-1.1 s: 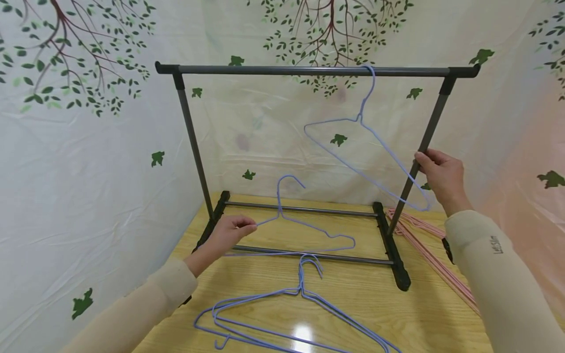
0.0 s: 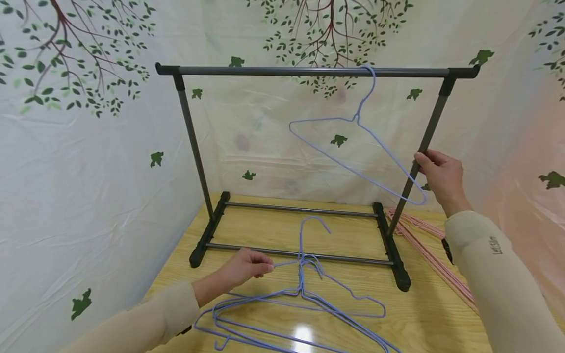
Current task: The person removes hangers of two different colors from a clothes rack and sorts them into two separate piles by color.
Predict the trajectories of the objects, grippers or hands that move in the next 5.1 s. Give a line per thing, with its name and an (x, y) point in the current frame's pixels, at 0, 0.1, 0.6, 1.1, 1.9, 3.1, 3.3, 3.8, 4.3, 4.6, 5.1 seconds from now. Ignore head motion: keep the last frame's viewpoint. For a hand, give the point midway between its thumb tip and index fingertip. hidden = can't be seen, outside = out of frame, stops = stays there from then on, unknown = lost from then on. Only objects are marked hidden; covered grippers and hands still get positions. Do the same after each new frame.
blue wire hanger with notched shoulders: (301, 284) (301, 289) (301, 311) (301, 315) (298, 320) (297, 324) stops
left hand: (274, 267) (275, 272) (276, 287) (276, 288) (273, 293) (311, 194) (326, 177) (357, 146) (376, 143) stops

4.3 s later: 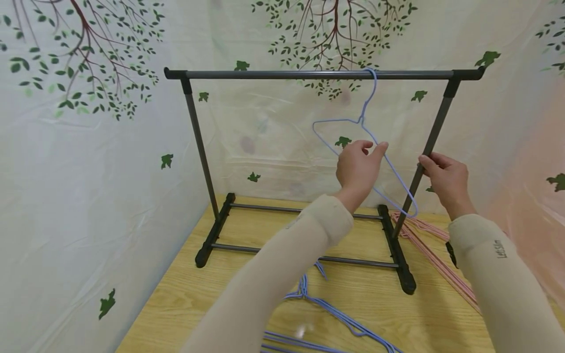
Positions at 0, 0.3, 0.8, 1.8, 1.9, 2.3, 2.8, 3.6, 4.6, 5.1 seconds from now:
plain blue wire hanger: (361, 149) (361, 149) (357, 149) (350, 144) (348, 145) (340, 156) (327, 166) (326, 181) (309, 222) (305, 241)
left hand: (380, 144) (383, 144) (380, 145) (369, 145) (366, 147) (355, 161) (334, 168) (304, 177) (286, 208) (281, 228)

